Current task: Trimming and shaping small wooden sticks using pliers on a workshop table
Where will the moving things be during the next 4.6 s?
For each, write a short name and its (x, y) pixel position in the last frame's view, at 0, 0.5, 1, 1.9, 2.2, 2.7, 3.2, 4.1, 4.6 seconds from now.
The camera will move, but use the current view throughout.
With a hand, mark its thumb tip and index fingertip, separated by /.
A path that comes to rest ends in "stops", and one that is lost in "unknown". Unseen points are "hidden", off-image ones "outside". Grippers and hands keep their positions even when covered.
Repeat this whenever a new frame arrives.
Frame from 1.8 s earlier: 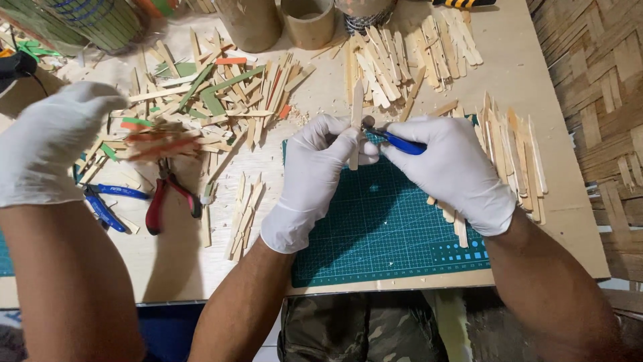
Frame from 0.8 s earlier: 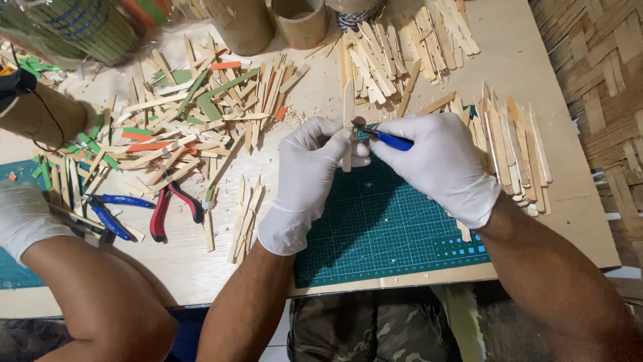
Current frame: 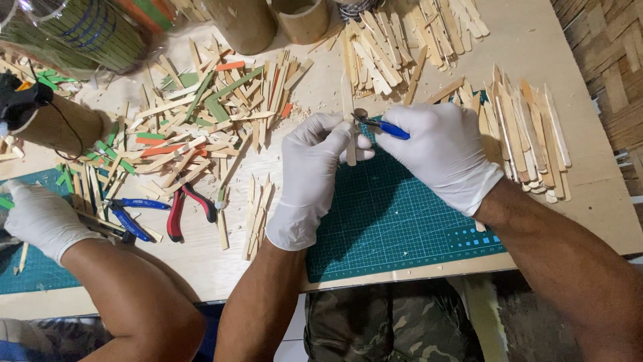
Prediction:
blue-handled cutting pliers: (385, 127) (383, 125) (398, 108) (407, 90) (404, 92) (435, 67) (387, 122) (389, 127) (388, 128)
notched wooden stick: (349, 119) (345, 111) (332, 109) (371, 126) (371, 132) (391, 116) (361, 184) stops
pointed wooden stick: hidden hidden hidden hidden hidden (339, 109) (333, 102) (354, 106) (354, 103)
left hand: (353, 126)/(355, 129) (347, 119)/(348, 122) (336, 110)/(341, 111) (380, 131)/(380, 127) (377, 132)/(380, 129) (343, 113)/(349, 109) (336, 113)/(339, 99) (361, 124)/(360, 108) (360, 124)/(354, 103)
right hand: (381, 126)/(397, 134) (381, 134)/(375, 119) (376, 124)/(380, 116) (374, 112)/(385, 106) (374, 113)/(385, 105) (386, 99)/(400, 79) (366, 131)/(376, 128) (368, 134)/(370, 116) (370, 133)/(371, 120)

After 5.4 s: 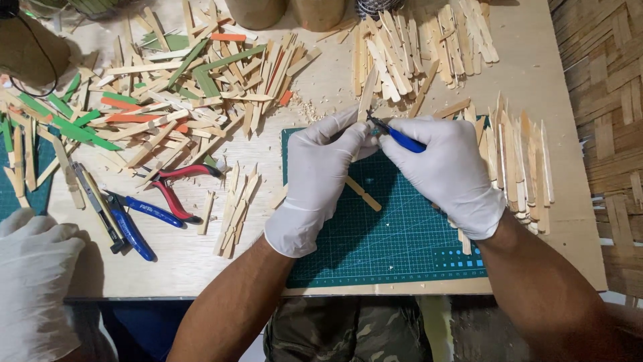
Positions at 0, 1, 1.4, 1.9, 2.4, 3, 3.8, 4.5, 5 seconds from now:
blue-handled cutting pliers: (398, 137) (397, 134) (400, 131) (392, 136) (385, 136) (398, 130) (398, 135) stops
pointed wooden stick: (365, 106) (363, 106) (366, 104) (357, 109) (354, 115) (355, 100) (362, 103) (367, 107) (367, 109)
left hand: (368, 128)/(363, 104) (370, 126)/(365, 107) (375, 124)/(369, 106) (361, 119)/(360, 115) (353, 118)/(353, 115) (353, 116)/(351, 104) (365, 124)/(362, 106) (372, 127)/(365, 108) (370, 129)/(363, 109)
right hand: (383, 134)/(383, 136) (384, 133)/(387, 137) (391, 131)/(394, 135) (385, 131)/(393, 137) (381, 134)/(398, 145) (390, 131)/(387, 108) (381, 136)/(381, 114) (382, 138)/(384, 122) (383, 138)/(384, 121)

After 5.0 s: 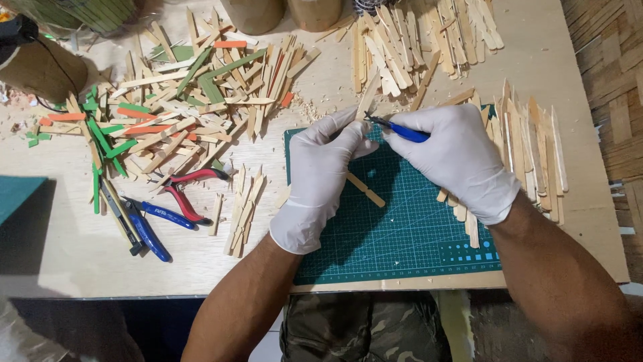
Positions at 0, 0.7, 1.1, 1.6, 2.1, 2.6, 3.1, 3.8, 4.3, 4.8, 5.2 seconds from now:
blue-handled cutting pliers: (401, 130) (402, 128) (401, 126) (400, 126) (402, 122) (415, 98) (424, 100) (424, 104) (421, 93) (405, 110) (411, 115)
pointed wooden stick: (366, 106) (366, 105) (367, 104) (368, 104) (364, 103) (370, 111) (386, 131) (387, 136) (365, 114) (357, 96) (359, 114)
left hand: (369, 126)/(362, 106) (369, 127)/(364, 107) (370, 127)/(365, 107) (367, 127)/(361, 106) (367, 119)/(361, 101) (383, 122)/(373, 112) (398, 144)/(391, 139) (395, 149)/(389, 149) (372, 117)/(366, 120) (366, 113)/(357, 105) (344, 103)/(346, 98)
right hand: (382, 134)/(382, 117) (384, 128)/(384, 118) (389, 125)/(399, 132) (388, 124)/(411, 140) (389, 127)/(380, 89) (366, 121)/(374, 114) (378, 126)/(394, 129) (381, 123)/(393, 131) (373, 116)/(390, 107) (367, 136)/(378, 131) (381, 143)/(387, 136)

